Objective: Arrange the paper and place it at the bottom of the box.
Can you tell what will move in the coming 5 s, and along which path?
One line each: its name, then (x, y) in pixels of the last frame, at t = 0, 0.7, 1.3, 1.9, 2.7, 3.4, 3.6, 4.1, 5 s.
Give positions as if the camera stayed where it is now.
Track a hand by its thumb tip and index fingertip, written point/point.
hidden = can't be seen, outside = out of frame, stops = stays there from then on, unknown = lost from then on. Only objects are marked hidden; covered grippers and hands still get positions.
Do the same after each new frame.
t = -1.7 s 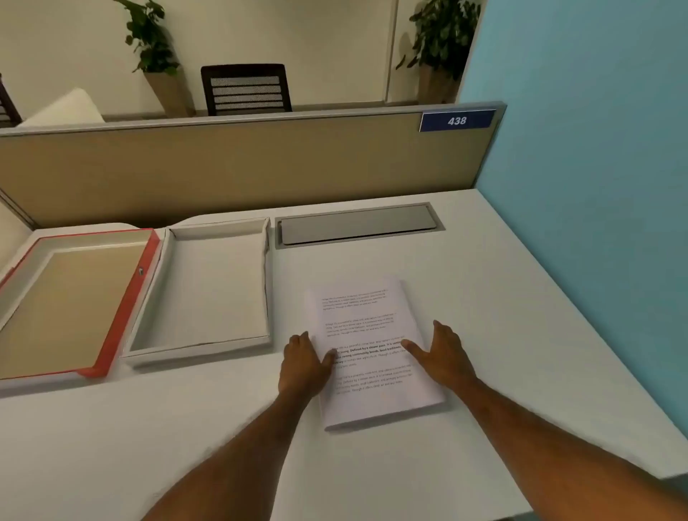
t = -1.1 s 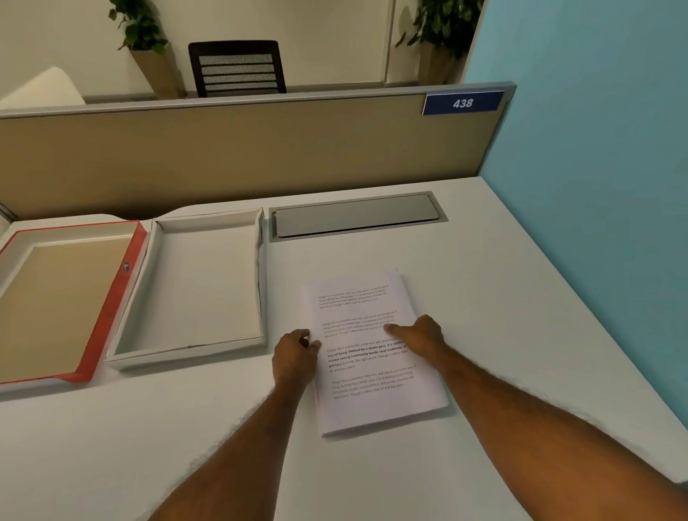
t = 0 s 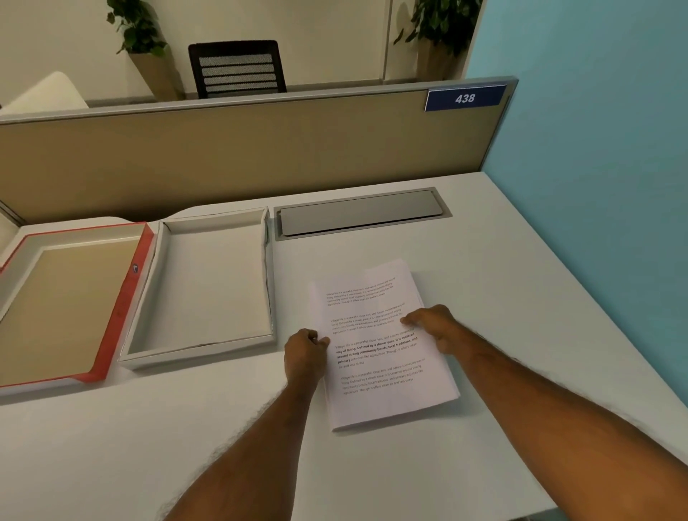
stack of printed white paper: (377, 341) (380, 326) (366, 304) (374, 320) (369, 298) (361, 295) (359, 315) (262, 274) (175, 264)
left hand: (325, 337)/(317, 338) (331, 322)/(330, 323) (315, 317)/(310, 303) (284, 235)/(304, 239) (328, 326)/(311, 305) (323, 313)/(315, 313) (321, 327)/(313, 325) (237, 290)/(230, 291) (172, 286)/(165, 293)
right hand: (402, 325)/(406, 322) (417, 318)/(418, 299) (398, 307)/(405, 289) (448, 238)/(427, 246) (400, 319)/(411, 298) (399, 305)/(403, 302) (397, 322)/(400, 319) (318, 281)/(323, 281) (232, 273)/(244, 272)

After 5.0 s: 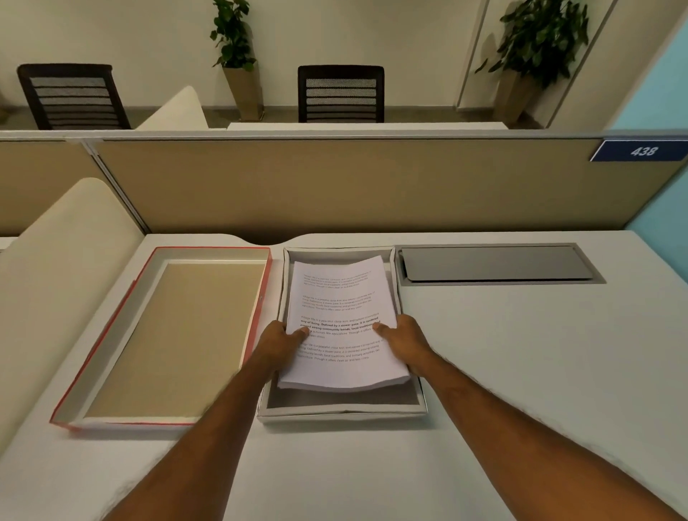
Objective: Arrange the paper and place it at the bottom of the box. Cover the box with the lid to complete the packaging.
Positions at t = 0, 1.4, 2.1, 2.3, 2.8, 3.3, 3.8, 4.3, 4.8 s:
stack of printed white paper: (341, 320) (318, 372) (318, 372) (318, 372) (318, 372) (318, 372) (318, 372) hidden hidden
red-edged box lid: (177, 331) (187, 330) (176, 311) (175, 274) (255, 247) (308, 250) (335, 277) (345, 304) (343, 323)
left hand: (307, 331)/(294, 335) (181, 401)/(130, 387) (168, 369)/(156, 386) (185, 347)/(144, 341) (233, 361)/(210, 320) (158, 310)/(170, 306) (253, 310)/(265, 302) (273, 341)/(278, 329) (277, 376)/(270, 350)
right hand: (375, 326)/(379, 323) (207, 424)/(210, 391) (201, 399)/(198, 400) (198, 372)/(210, 349) (259, 199)/(276, 217) (382, 276)/(373, 277) (413, 308)/(404, 309) (413, 344)/(410, 328) (404, 371)/(413, 347)

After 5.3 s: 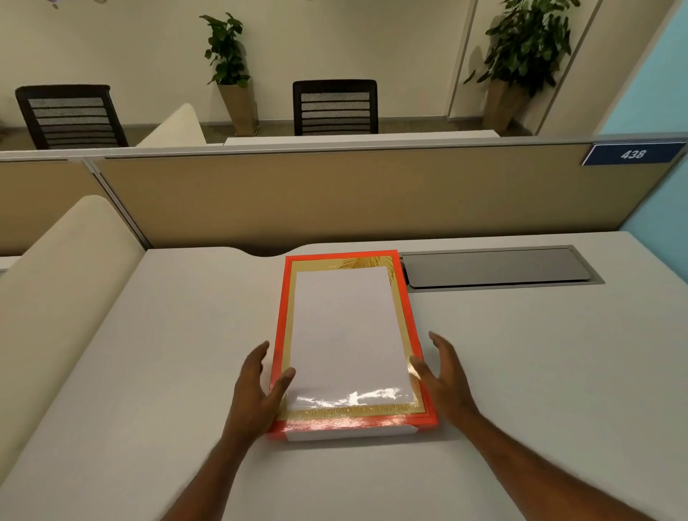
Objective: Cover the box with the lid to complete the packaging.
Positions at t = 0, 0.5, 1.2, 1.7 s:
left hand: (293, 369)/(268, 343) (341, 300)/(322, 275) (329, 332)/(319, 307) (326, 357)/(318, 328)
right hand: (410, 356)/(426, 334) (365, 286)/(381, 258) (371, 327)/(385, 300) (373, 352)/(387, 319)

